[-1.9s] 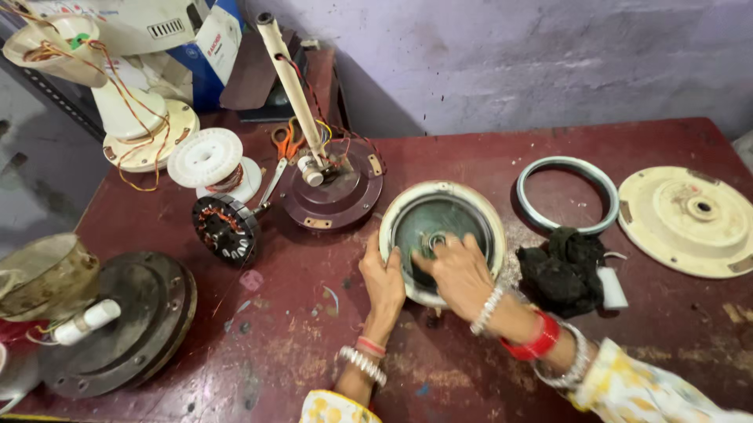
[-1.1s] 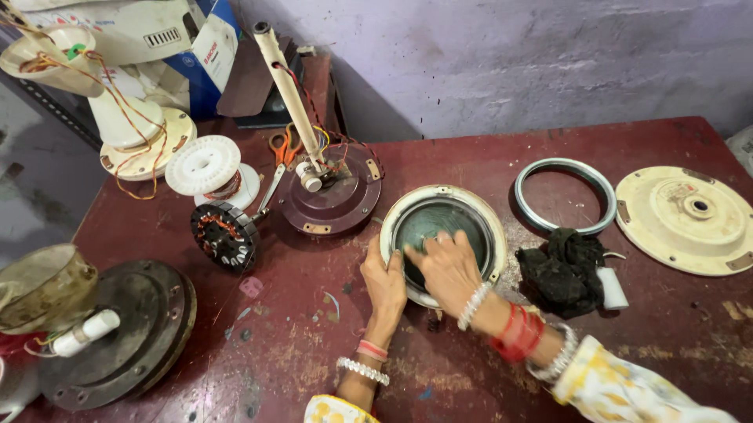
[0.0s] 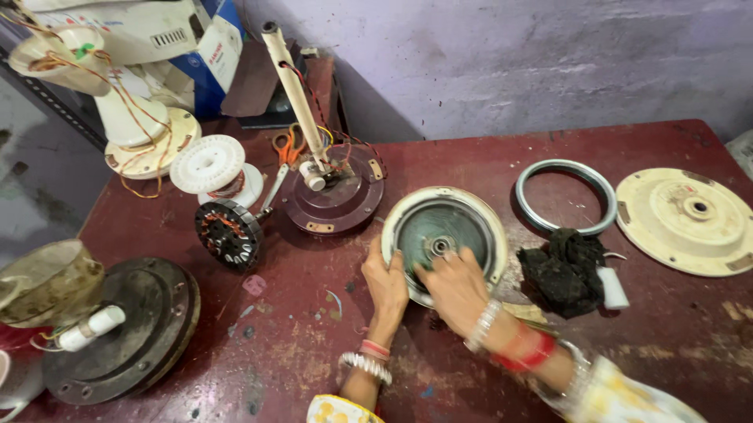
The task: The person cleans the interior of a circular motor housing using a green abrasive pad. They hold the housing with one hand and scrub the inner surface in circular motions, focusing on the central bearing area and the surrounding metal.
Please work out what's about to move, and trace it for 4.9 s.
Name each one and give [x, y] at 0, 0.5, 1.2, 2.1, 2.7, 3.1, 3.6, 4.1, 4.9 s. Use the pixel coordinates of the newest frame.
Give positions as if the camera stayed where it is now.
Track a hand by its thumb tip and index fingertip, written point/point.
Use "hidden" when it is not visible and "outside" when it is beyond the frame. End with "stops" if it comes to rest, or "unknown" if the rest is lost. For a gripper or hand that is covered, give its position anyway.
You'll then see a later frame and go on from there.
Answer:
cream motor housing with dark green interior: [444, 247] [445, 247] [446, 250] [460, 249] stops
right hand: [435, 282]/[417, 260] [435, 279]/[411, 259] [433, 285]/[416, 260] [470, 278]/[436, 263] [446, 266]/[424, 246] [452, 279]/[427, 253] [443, 287]/[423, 259] [459, 287]/[432, 268] [445, 283]/[426, 265]

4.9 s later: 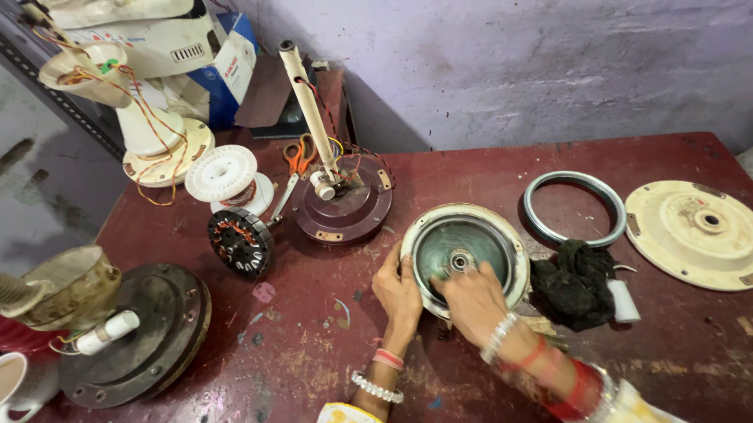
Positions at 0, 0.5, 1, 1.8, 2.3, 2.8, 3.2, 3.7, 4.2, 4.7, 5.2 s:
green abrasive pad: hidden hidden hidden hidden hidden hidden [441, 275] [449, 279] [457, 250] [446, 290] [444, 268]
left hand: [407, 254]/[401, 239] [407, 254]/[401, 239] [398, 255]/[396, 268] [403, 253]/[395, 239] [402, 255]/[397, 240] [403, 252]/[399, 240] [401, 253]/[400, 249] [397, 251]/[396, 244] [397, 257]/[397, 253] [391, 252]/[388, 251] [387, 249]/[390, 246]
right hand: [451, 292]/[432, 274] [457, 298]/[433, 276] [456, 276]/[428, 264] [453, 296]/[426, 278] [451, 275]/[429, 262] [448, 275]/[430, 258] [476, 287]/[448, 258] [458, 281]/[445, 257] [470, 267]/[461, 236] [463, 286]/[447, 282] [458, 275]/[450, 262]

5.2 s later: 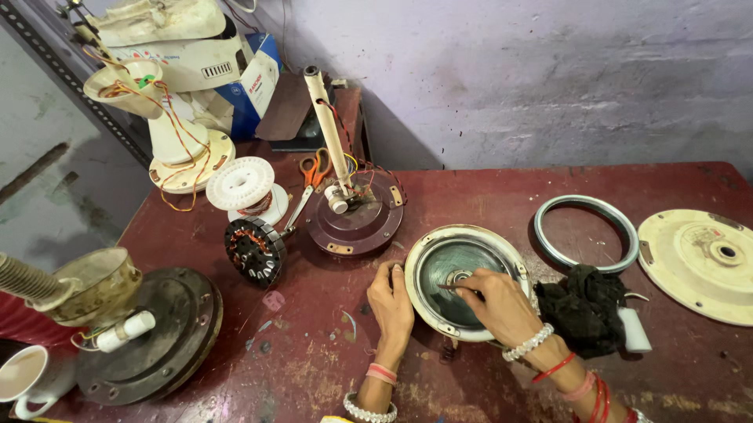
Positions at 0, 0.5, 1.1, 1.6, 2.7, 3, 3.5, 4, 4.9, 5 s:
green abrasive pad: [451, 287] [440, 307] [433, 301] [436, 285] [452, 313] [449, 311] [445, 308] [441, 309] [438, 297] [442, 303]
right hand: [464, 294]/[458, 281] [450, 315]/[441, 306] [452, 310]/[441, 304] [452, 294]/[440, 276] [473, 320]/[451, 304] [474, 320]/[449, 304] [470, 325]/[443, 304] [469, 325]/[439, 305] [455, 303]/[436, 289] [457, 315]/[437, 298]

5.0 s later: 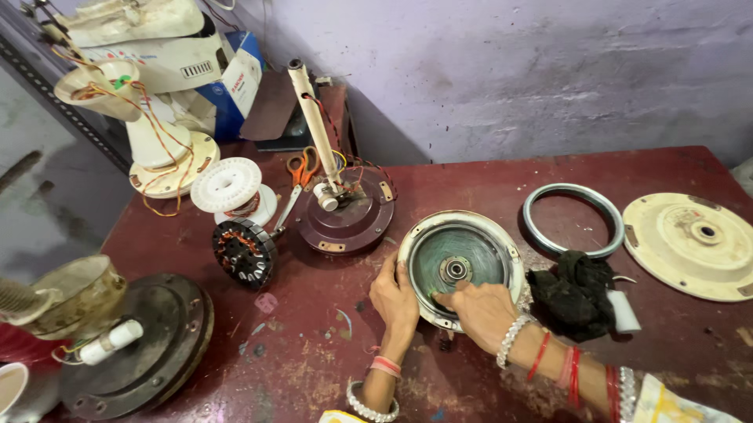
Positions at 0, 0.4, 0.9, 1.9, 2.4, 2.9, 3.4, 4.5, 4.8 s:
green abrasive pad: [437, 296] [433, 297] hidden hidden hidden hidden hidden [430, 266] [433, 292]
right hand: [452, 307]/[432, 291] [459, 305]/[432, 292] [443, 285]/[422, 260] [440, 275]/[423, 252] [444, 288]/[422, 269] [451, 290]/[433, 273] [452, 290]/[429, 274] [444, 279]/[433, 271] [452, 309]/[431, 285]

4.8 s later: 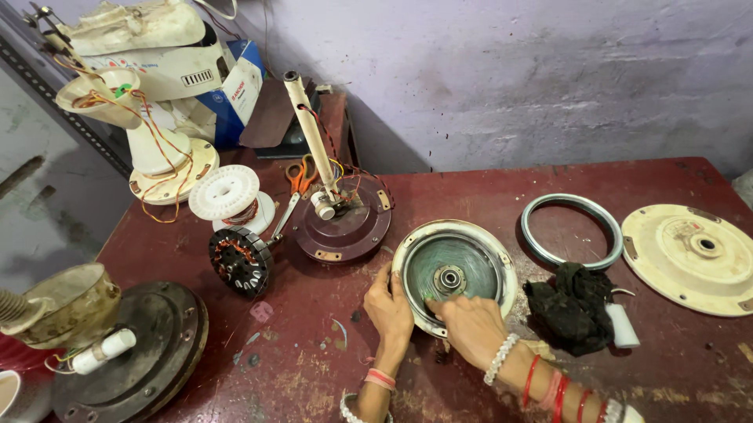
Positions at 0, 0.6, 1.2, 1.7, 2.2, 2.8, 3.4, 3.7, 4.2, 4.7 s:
green abrasive pad: [429, 302] [430, 299] [434, 297] [432, 301] [436, 301] [464, 336] [505, 384] stops
small screwdriver with olive handle: hidden hidden hidden hidden hidden hidden [515, 344] [514, 336] [516, 333] [537, 291]
right hand: [449, 319]/[428, 295] [447, 311]/[431, 298] [462, 310]/[433, 295] [452, 315]/[430, 298] [461, 312]/[436, 298] [464, 296]/[459, 284] [504, 363]/[506, 347] [516, 355]/[518, 329] [531, 345]/[517, 327] [528, 304]/[548, 293]

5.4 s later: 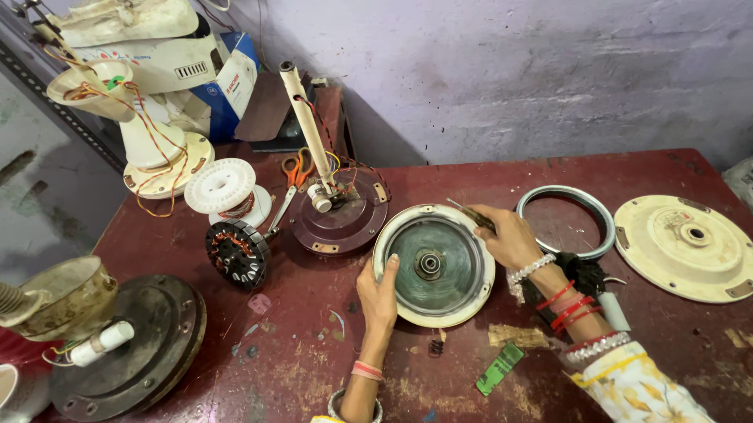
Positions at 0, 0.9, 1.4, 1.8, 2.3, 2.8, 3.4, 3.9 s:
left hand: [393, 258]/[389, 251] [401, 275]/[389, 253] stops
right hand: [475, 230]/[468, 207] [503, 319]/[474, 262] [491, 324]/[459, 278] [500, 328]/[475, 276] [498, 326]/[470, 275] [486, 322]/[457, 279] [475, 321]/[452, 279] [481, 304]/[470, 272]

